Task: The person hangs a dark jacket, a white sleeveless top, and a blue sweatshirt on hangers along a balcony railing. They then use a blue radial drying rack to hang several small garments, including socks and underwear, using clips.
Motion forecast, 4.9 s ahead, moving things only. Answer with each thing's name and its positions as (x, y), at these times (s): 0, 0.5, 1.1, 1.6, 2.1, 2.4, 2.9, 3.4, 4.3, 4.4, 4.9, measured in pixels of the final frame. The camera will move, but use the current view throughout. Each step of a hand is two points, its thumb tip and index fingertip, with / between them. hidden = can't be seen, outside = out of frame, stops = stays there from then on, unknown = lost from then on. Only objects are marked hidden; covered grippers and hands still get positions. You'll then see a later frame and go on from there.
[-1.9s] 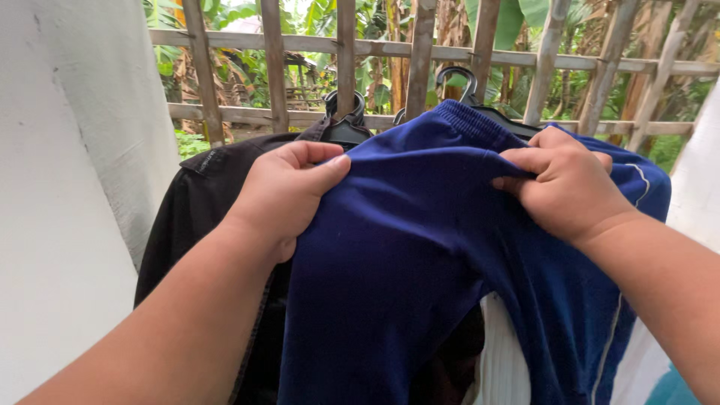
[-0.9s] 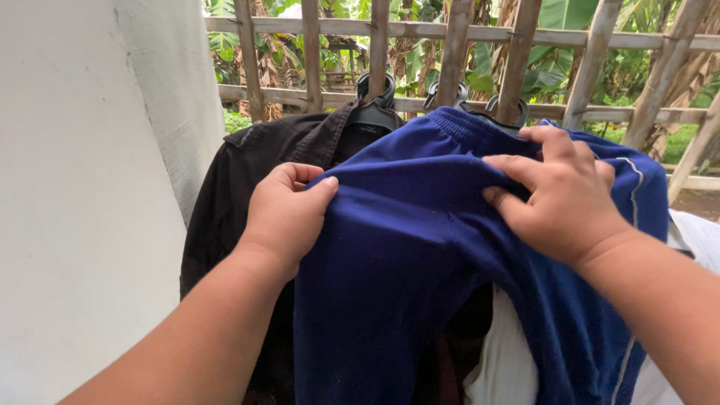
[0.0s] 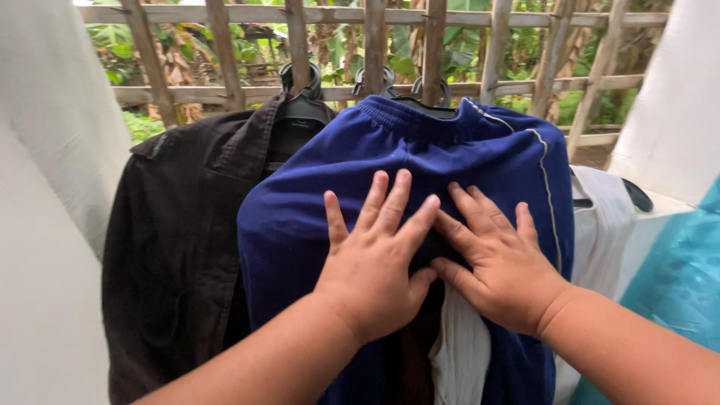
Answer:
left hand: (430, 279)/(435, 196) (459, 225)/(469, 150) (507, 270)/(513, 193) outside outside outside outside outside outside outside outside
right hand: (439, 266)/(432, 205) (500, 258)/(512, 197) (626, 389)/(639, 323) outside outside outside outside outside outside outside outside

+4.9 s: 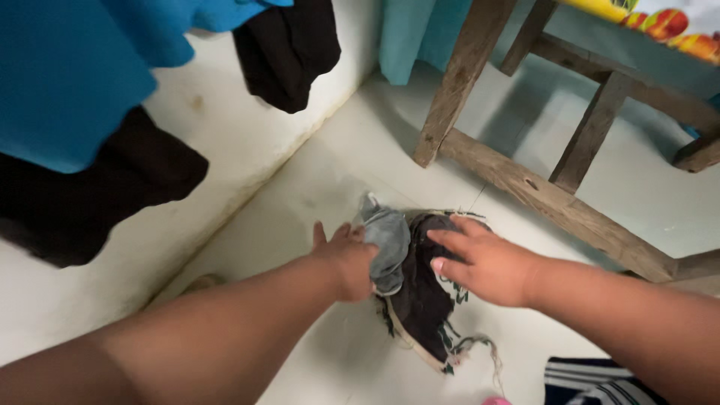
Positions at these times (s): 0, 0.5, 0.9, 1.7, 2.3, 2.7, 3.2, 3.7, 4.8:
light grey underwear: (386, 242) (386, 242) (363, 226) (366, 240) (665, 169) hidden hidden hidden hidden
left hand: (367, 288)/(369, 252) (353, 297)/(374, 286) (337, 295)/(357, 277) (396, 199)/(398, 201) unknown
right hand: (438, 267)/(431, 232) (439, 254)/(437, 226) (430, 246)/(431, 228) (386, 249)/(409, 193) (577, 181)/(590, 95) unknown

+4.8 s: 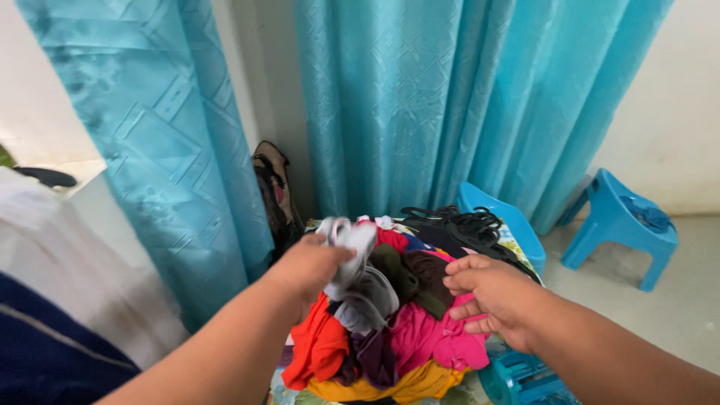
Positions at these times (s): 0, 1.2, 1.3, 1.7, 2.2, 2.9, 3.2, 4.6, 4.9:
blue radial clip drying rack: (529, 380) (529, 380) (529, 380) (563, 362) (560, 358) (508, 108) (439, 71) (234, 157) (257, 138)
left hand: (356, 250)/(341, 236) (498, 361)/(473, 335) (492, 359)/(469, 336) (464, 346)/(446, 337) (492, 327)/(475, 321) (437, 124)/(486, 153) (355, 114)/(419, 116) (206, 133)/(259, 133) (236, 145)/(271, 145)
right hand: (451, 281)/(448, 274) outside/(508, 392) outside/(498, 400) outside/(489, 390) (538, 343)/(554, 336) (488, 187)/(478, 165) (444, 175)/(419, 142) (270, 123)/(258, 146) (286, 99)/(271, 117)

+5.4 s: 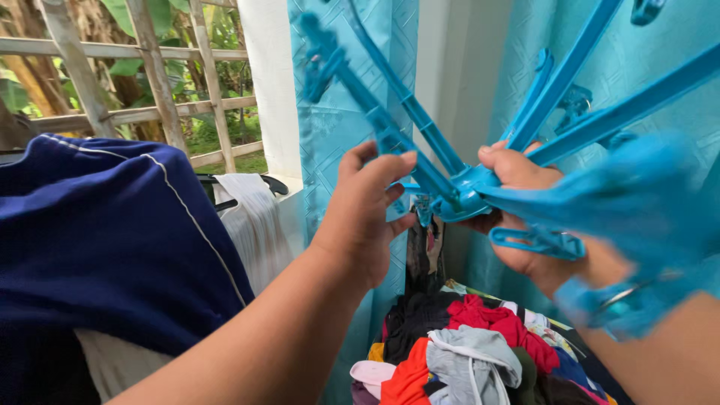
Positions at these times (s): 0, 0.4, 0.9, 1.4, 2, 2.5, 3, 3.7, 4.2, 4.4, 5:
blue radial clip drying rack: (470, 191) (458, 182) (336, 195) outside hidden hidden hidden outside outside outside outside
left hand: (401, 161)/(382, 150) (404, 149)/(412, 156) (273, 153)/(282, 150) outside unknown
right hand: (491, 152)/(491, 150) (459, 177)/(496, 129) (333, 226)/(393, 132) outside unknown

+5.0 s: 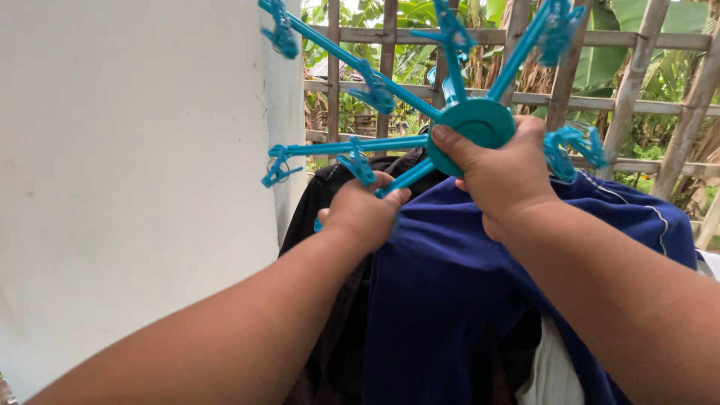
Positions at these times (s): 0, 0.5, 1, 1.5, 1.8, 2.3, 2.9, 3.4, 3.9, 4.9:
blue radial clip drying rack: (472, 133) (461, 117) (463, 125) (441, 192) (436, 180) (437, 175) (435, 170) (445, 156) (452, 179) (465, 192)
left hand: (410, 195)/(395, 190) (393, 170)/(383, 165) (392, 173)/(380, 164) (379, 236)/(375, 227) (373, 225)/(372, 218) (376, 223)/(374, 215) (376, 223)/(378, 218) (393, 222)/(397, 217) (394, 234)/(395, 230) (380, 320)/(359, 285)
right hand: (441, 125)/(498, 122) (469, 115)/(476, 110) (475, 124)/(475, 121) (463, 229)/(484, 192) (481, 240)/(480, 221) (489, 165)/(456, 169) (503, 200)/(494, 195) (535, 177)/(509, 173) (545, 234)/(527, 233) (422, 309)/(423, 291)

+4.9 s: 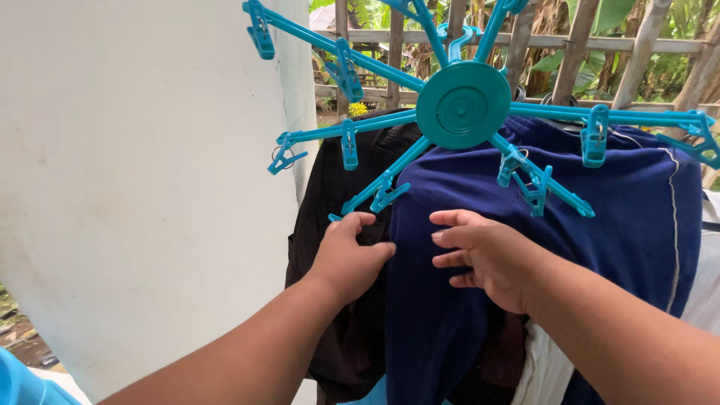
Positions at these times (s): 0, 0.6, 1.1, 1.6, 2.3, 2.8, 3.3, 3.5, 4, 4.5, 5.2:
light grey underwear: hidden hidden hidden hidden outside outside outside outside outside (469, 386) (363, 353)
left hand: (392, 247)/(370, 218) (404, 232)/(402, 202) (499, 254)/(503, 225) (705, 370)/(708, 310) outside outside outside outside (664, 276)/(711, 270) (431, 292)/(415, 309) (356, 240)/(381, 246)
right hand: (434, 233)/(432, 220) (427, 243)/(433, 188) (503, 281)/(521, 216) (710, 397)/outside outside outside outside outside (676, 402)/(624, 360) (549, 259)/(539, 270) (394, 243)/(393, 252)

